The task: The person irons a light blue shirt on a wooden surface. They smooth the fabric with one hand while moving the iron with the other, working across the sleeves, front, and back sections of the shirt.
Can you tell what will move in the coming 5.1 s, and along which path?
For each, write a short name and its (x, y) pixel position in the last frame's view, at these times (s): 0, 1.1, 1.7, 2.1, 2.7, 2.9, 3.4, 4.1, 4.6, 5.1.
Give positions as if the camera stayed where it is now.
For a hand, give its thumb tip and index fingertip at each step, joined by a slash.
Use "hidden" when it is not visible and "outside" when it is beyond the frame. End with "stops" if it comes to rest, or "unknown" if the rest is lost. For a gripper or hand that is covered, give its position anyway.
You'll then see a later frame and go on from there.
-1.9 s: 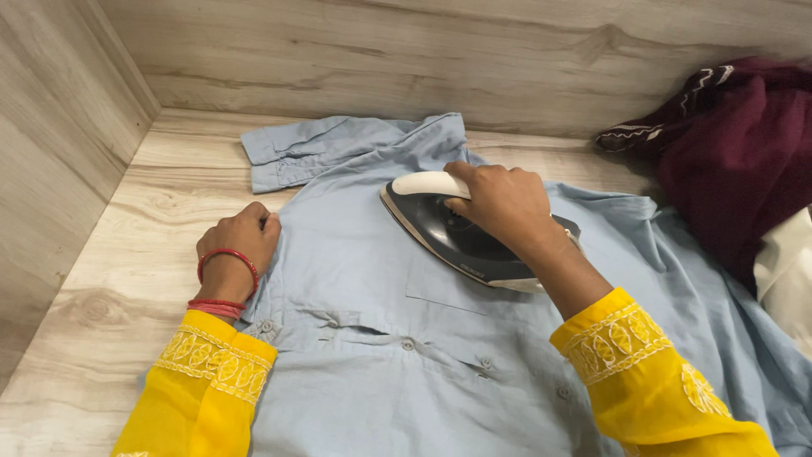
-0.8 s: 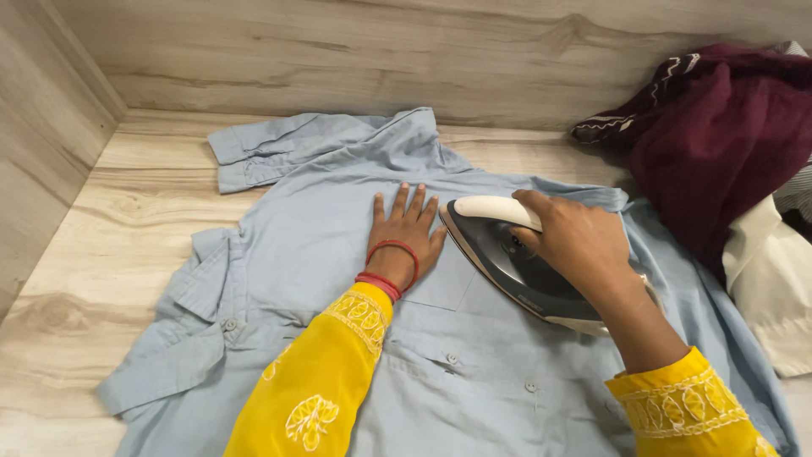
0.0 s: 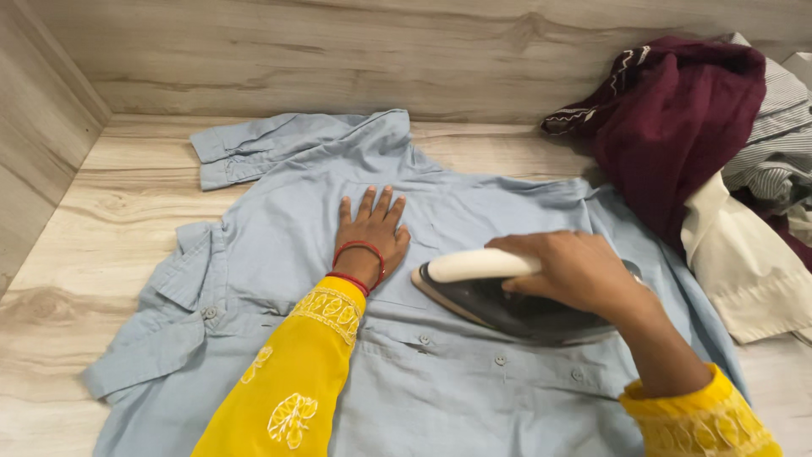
black and white clothes iron: (520, 294) (626, 256) (530, 279) (530, 271) (564, 259) (599, 256) (650, 272) (760, 306) outside (704, 289)
light blue button-up shirt: (396, 305) (359, 312) (363, 316) (360, 319) (360, 319) (360, 319) (360, 319) (375, 332) (370, 335) (363, 336)
left hand: (402, 230)/(400, 196) (313, 254)/(306, 216) (521, 421)/(542, 382) (439, 219)/(436, 199) (440, 230)/(433, 198) (441, 231)/(434, 199) (441, 232)/(435, 199) (400, 265)/(396, 228) (397, 271)/(392, 231) (511, 355)/(513, 300)
right hand: (506, 285)/(494, 238) (616, 243)/(633, 191) (517, 268)/(509, 223) (511, 252)/(509, 213) (552, 229)/(559, 197) (586, 223)/(595, 191) (639, 233)/(654, 208) (749, 272)/(777, 249) outside (693, 320)/(741, 301)

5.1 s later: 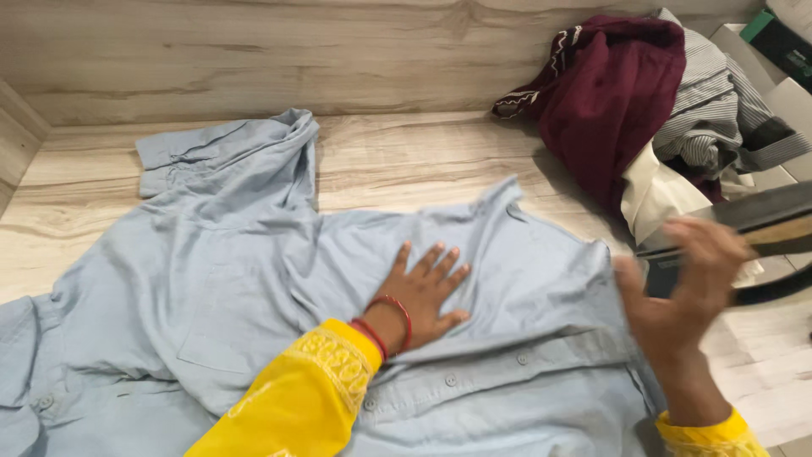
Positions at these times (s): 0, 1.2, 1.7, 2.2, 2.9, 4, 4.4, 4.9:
light blue button-up shirt: (324, 317) (362, 339) (368, 325) (371, 331) (348, 317) (354, 323) (346, 325) (346, 325)
left hand: (465, 319)/(465, 268) (474, 310)/(464, 302) (419, 222)/(411, 210) (400, 255)/(396, 233) (317, 178)/(304, 145) (268, 193)/(260, 181) (362, 230)/(344, 200) (371, 236)/(348, 199)
right hand: (620, 266)/(657, 245) (414, 185)/(409, 193) (600, 100)/(626, 68) (475, 169)/(479, 137) (482, 150)/(511, 110) (465, 192)/(472, 169) (424, 202)/(428, 162) (400, 193)/(400, 147)

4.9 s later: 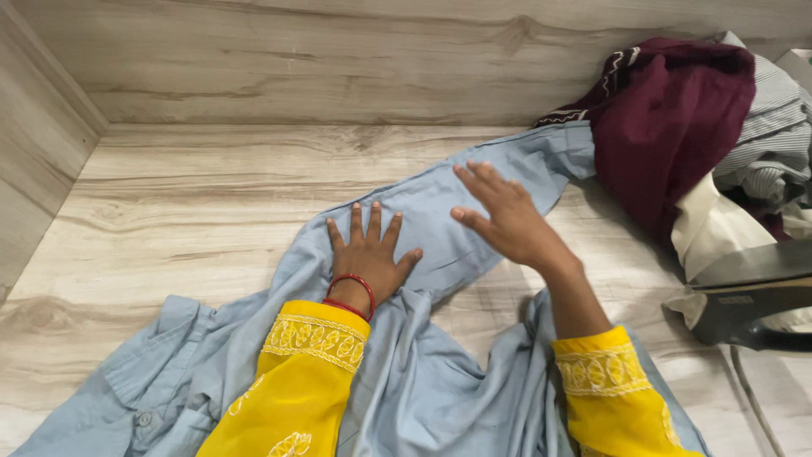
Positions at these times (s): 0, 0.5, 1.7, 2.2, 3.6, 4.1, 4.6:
black and white clothes iron: (751, 297) (751, 297) (399, 257) (393, 241) (489, 190) (463, 205) (455, 214)
left hand: (418, 253)/(397, 213) (604, 290)/(593, 238) (307, 207)/(305, 189) (309, 209)/(287, 181) (360, 238)/(344, 204) (423, 240)/(396, 192) (437, 268)/(406, 199)
right hand: (457, 215)/(459, 168) outside (390, 237)/(391, 195) (395, 224)/(393, 185) (490, 158)/(493, 151) (459, 173)/(465, 159) (457, 180)/(470, 161)

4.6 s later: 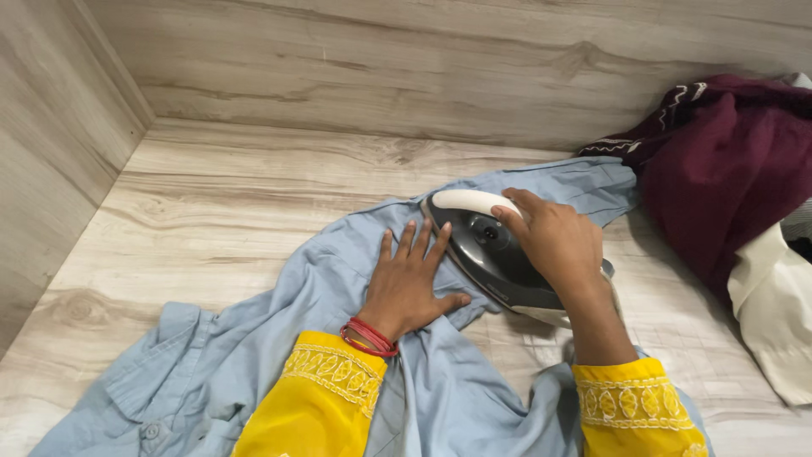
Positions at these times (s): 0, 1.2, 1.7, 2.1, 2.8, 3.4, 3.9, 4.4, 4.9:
black and white clothes iron: (507, 254) (581, 241) (536, 283) (510, 265) (532, 264) (556, 255) (583, 281) (584, 285) (574, 268)
light blue button-up shirt: (400, 355) (372, 345) (371, 358) stops
left hand: (470, 300)/(444, 226) (466, 283)/(459, 271) (443, 266)/(434, 228) (442, 265)/(423, 226) stops
right hand: (500, 211)/(513, 193) (588, 206)/(603, 166) (526, 247)/(524, 209) (490, 227)/(494, 196) (513, 221)/(518, 188) (542, 213)/(547, 183) (574, 239)/(580, 206) (575, 241)/(583, 207) (567, 225)/(574, 190)

